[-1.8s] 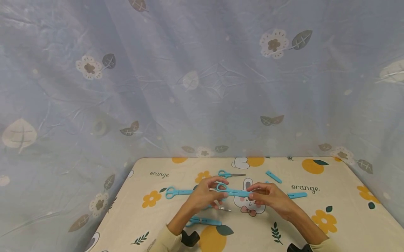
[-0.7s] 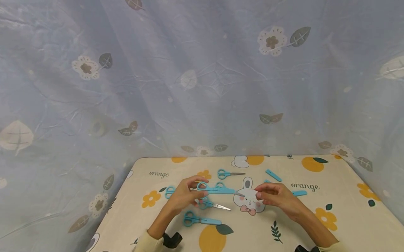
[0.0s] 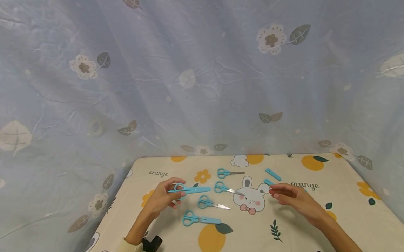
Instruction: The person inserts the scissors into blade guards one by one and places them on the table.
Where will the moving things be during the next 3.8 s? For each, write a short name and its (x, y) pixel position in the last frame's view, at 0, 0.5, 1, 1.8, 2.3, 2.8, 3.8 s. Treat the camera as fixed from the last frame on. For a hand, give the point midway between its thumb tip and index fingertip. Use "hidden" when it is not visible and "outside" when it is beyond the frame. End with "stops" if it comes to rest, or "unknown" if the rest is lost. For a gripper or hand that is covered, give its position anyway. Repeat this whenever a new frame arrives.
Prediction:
blue scissors with blade guard on: (190, 190) (180, 195) (176, 200) (173, 204) stops
left hand: (185, 187) (175, 192) (169, 196) (167, 200) (166, 201) (165, 198) (174, 188)
right hand: (271, 190) (281, 191) (288, 192) (289, 192) (291, 192) (294, 192) (301, 190)

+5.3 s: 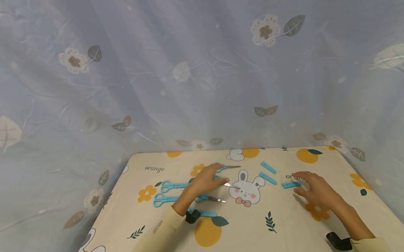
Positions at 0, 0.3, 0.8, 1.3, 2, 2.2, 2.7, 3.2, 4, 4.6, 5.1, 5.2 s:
left hand: (225, 172) (229, 171) (224, 176) (221, 180) (220, 182) (219, 183) (220, 185) (219, 182) (217, 180) stops

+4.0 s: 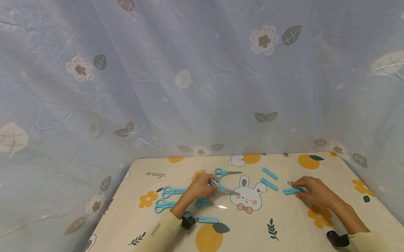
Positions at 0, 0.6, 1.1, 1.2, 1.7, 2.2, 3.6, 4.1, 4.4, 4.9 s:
blue blade guard: (293, 190) (291, 191) (289, 188) (289, 188) (281, 187) (276, 188) (262, 189) (259, 188) (259, 187) (257, 184)
left hand: (219, 185) (218, 185) (218, 185) (218, 185) (216, 182) (216, 180) (222, 180) (222, 180) (222, 179) (219, 177)
right hand: (292, 192) (291, 193) (289, 190) (288, 189) (281, 188) (275, 189) (262, 190) (258, 189) (258, 188) (256, 186)

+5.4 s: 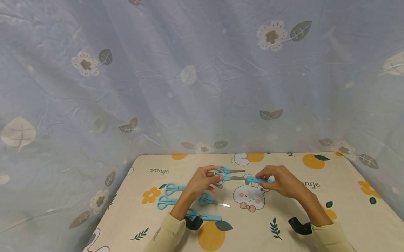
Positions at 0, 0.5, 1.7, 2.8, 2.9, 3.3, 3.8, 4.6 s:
blue blade guard: (256, 181) (255, 181) (249, 182) (247, 182) (247, 181) (244, 182) stops
right hand: (256, 182) (254, 183) (248, 183) (245, 182) (245, 182) (244, 183) stops

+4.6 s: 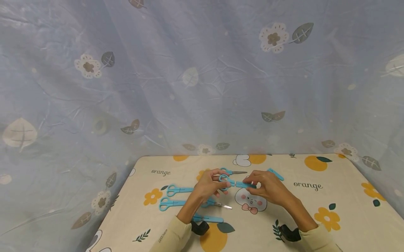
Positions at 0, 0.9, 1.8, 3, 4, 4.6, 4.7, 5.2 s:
blue-handled scissors: (234, 183) (232, 181) (233, 182) (234, 185) (237, 191) (238, 196) stops
blue blade guard: (246, 185) (245, 183) (245, 183) (246, 187) (248, 192) (249, 197) stops
left hand: (229, 179) (227, 177) (227, 177) (230, 181) (229, 184) (229, 187) (229, 188) (227, 185)
right hand: (243, 186) (244, 183) (246, 184) (243, 187) (245, 193) (246, 197) (246, 197) (258, 185)

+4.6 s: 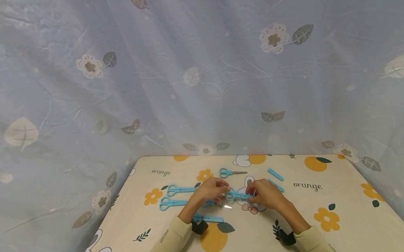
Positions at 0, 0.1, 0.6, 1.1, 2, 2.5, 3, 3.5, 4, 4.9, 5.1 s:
left hand: (229, 187) (229, 187) (227, 184) (224, 181) (219, 176) (220, 175) (220, 171) (218, 167) (221, 166) (228, 168) (228, 168)
right hand: (246, 197) (246, 197) (258, 185) (269, 182) (276, 183) (277, 183) (277, 184) (274, 183) stops

